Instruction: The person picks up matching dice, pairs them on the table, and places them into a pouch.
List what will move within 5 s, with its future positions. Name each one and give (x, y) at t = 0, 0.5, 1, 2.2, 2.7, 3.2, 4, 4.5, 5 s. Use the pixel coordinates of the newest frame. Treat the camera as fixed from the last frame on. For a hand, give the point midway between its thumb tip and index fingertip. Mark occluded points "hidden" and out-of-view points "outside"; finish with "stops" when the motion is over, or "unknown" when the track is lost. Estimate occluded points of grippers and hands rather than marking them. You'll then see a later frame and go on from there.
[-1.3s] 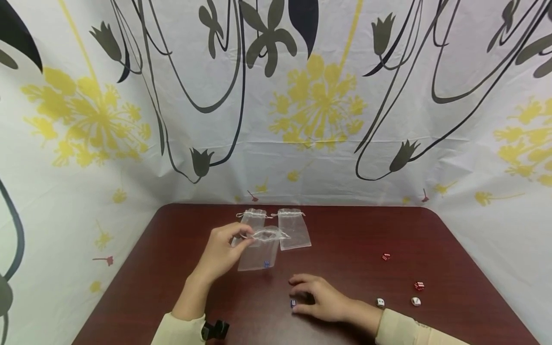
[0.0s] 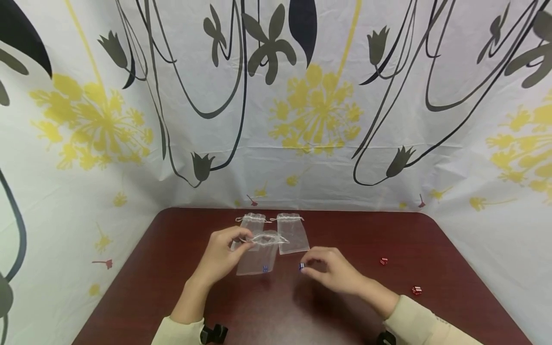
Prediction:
sheer white drawstring pouch: (259, 255) (260, 254) (270, 254) (277, 253) (278, 250) (266, 250) (226, 247) (198, 239) (191, 239)
blue die: (302, 265) (312, 246) (297, 234) (284, 273) (286, 268) (271, 265) (240, 264) (212, 253) (203, 253)
left hand: (258, 243) (260, 243) (271, 244) (275, 237) (264, 235) (247, 232) (211, 227) (183, 221) (175, 221)
right hand: (306, 270) (317, 249) (301, 238) (301, 248) (303, 244) (306, 241) (262, 239) (227, 235) (218, 233)

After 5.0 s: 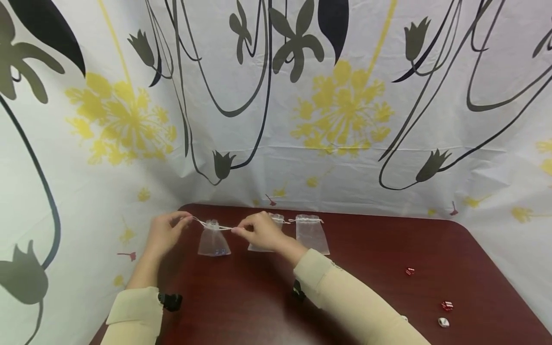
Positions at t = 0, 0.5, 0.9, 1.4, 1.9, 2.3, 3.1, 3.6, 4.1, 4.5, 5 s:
sheer white drawstring pouch: (213, 241) (216, 234) (226, 232) stops
left hand: (197, 218) (201, 213) (201, 203) (215, 204) (253, 235) (259, 247) (262, 252) (267, 257) stops
right hand: (238, 232) (240, 220) (243, 206) (249, 207) (269, 215) (294, 225) (347, 241) (376, 250) (398, 263) (417, 273) (425, 284)

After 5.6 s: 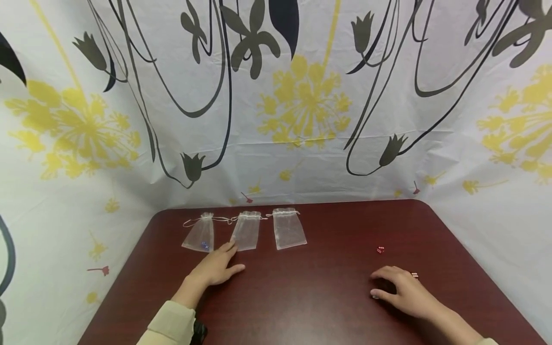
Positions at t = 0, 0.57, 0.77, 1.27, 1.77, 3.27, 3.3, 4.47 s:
white die: (375, 295) (375, 292) (375, 286) (370, 266) (345, 257) (270, 270) (270, 271) (272, 292)
right hand: (374, 287) (377, 295) (377, 290) (372, 268) (347, 261) (272, 273) (272, 274) (274, 287)

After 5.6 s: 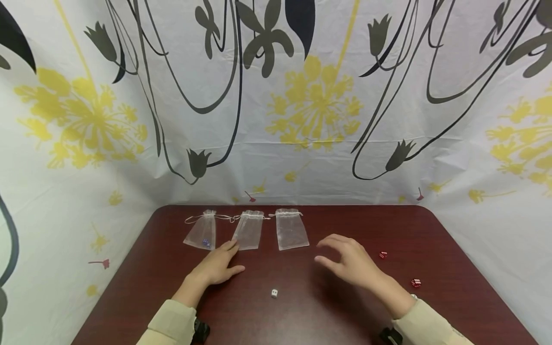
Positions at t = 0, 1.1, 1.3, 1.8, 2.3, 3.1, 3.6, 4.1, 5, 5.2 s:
white die: (415, 297) (415, 297) (415, 297) (415, 297) (417, 288) (421, 275) (411, 271) (385, 268) (335, 267) (327, 268)
right hand: (320, 254) (416, 252) (419, 259) (410, 284) (409, 295) (424, 279) (412, 274) (387, 271) (337, 272) (330, 272)

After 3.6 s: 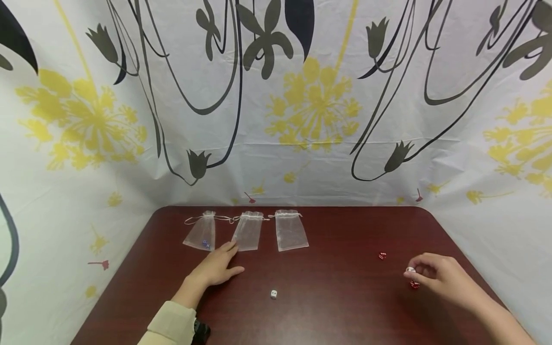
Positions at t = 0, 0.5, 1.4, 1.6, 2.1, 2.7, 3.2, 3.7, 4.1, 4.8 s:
white die: (410, 271) (384, 268) (334, 267) (326, 268) (308, 269) (296, 289) (294, 296) stops
right hand: (411, 275) (386, 271) (336, 272) (329, 272) (310, 274) (299, 294) (296, 300) (299, 268) (308, 243) (313, 243)

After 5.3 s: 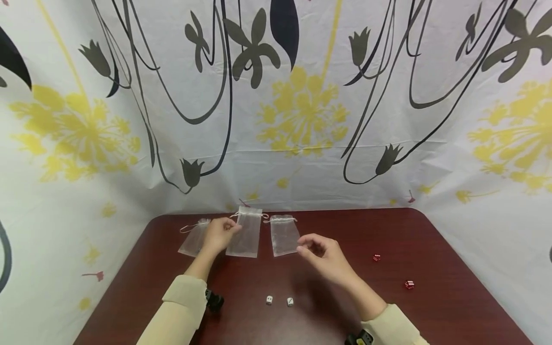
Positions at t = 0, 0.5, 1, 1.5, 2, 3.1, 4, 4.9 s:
sheer white drawstring pouch: (246, 233) (260, 239) (257, 246) (264, 254) (264, 253) (270, 255) (266, 255) (252, 245)
left hand: (244, 228) (255, 235) (252, 243) (257, 250) (259, 250) (265, 238) (257, 247) (243, 238)
right hand: (303, 248) (303, 248) (294, 259) (286, 240) (287, 240) (289, 244) (285, 247) (272, 266)

